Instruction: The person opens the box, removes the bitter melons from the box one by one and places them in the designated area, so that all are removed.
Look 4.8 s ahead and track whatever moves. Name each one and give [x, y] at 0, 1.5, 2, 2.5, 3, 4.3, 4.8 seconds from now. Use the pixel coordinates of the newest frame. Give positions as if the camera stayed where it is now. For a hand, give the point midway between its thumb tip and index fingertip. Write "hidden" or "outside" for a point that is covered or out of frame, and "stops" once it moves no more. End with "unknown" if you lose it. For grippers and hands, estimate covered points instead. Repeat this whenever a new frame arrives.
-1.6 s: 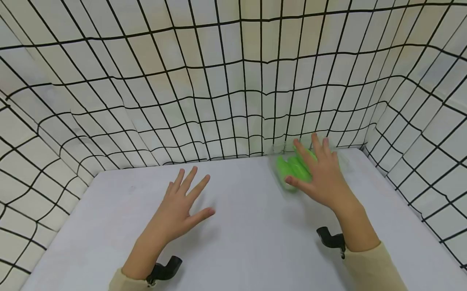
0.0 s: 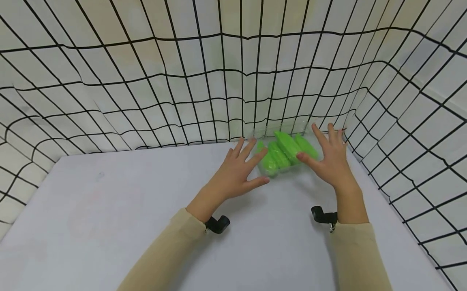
clear plastic clamshell box: [286, 152] [266, 155] [254, 157] [244, 161] [237, 163] [215, 171] [207, 177]
left hand: [258, 164] [248, 171] [234, 175] [224, 181] [217, 183] [192, 194] [173, 188]

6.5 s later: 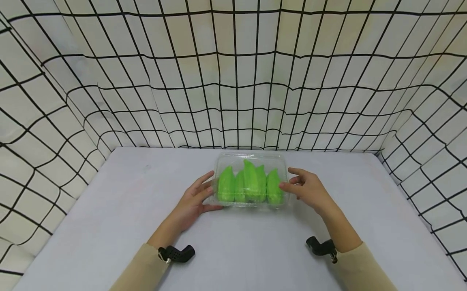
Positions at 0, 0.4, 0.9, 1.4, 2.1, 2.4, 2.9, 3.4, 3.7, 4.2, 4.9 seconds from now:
right hand: [273, 176] [275, 177] [274, 180] [274, 191] [275, 188] [276, 186] [274, 184] [273, 185] [275, 184] [275, 185] [276, 188]

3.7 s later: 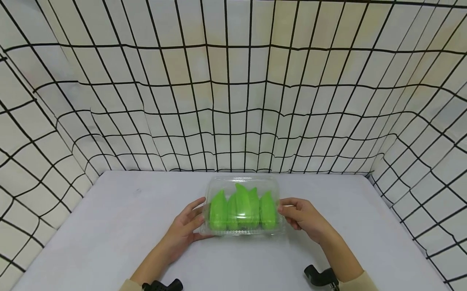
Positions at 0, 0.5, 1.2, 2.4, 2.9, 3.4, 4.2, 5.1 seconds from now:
right hand: [269, 206] [270, 207] [270, 211] [266, 207] [266, 208] [265, 210] [266, 201] [258, 211]

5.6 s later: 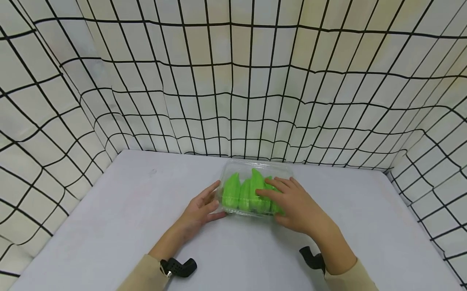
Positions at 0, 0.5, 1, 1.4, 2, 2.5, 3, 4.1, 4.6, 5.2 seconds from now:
right hand: [258, 202] [260, 202] [261, 200] [259, 199] [257, 200] [256, 200] [255, 200] [277, 176] [292, 162] [288, 165]

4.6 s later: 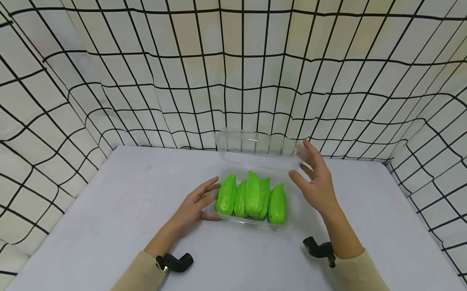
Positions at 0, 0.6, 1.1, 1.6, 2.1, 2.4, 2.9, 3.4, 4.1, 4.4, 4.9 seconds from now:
green bitter melon: [253, 194] [253, 194] [253, 194] [253, 194] [253, 194] [253, 194] [245, 207] [248, 206] [256, 193] [263, 186] [271, 178]
right hand: [288, 157] [284, 159] [271, 171] [269, 181] [267, 185] [244, 192] [235, 202] [236, 203] [249, 192] [256, 186] [265, 179]

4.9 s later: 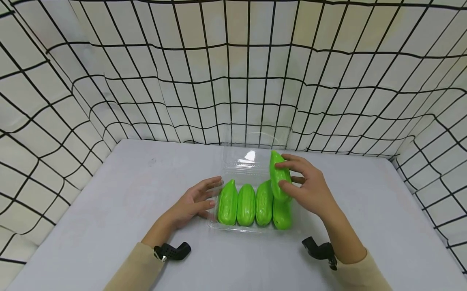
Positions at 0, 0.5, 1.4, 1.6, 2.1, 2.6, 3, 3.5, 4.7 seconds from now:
green bitter melon: [280, 176] [286, 173] [300, 168] [303, 166] [307, 166] [309, 167] [310, 168] [314, 169] [314, 173]
right hand: [269, 174] [275, 171] [290, 164] [293, 163] [298, 162] [300, 163] [301, 164] [305, 164] [303, 173]

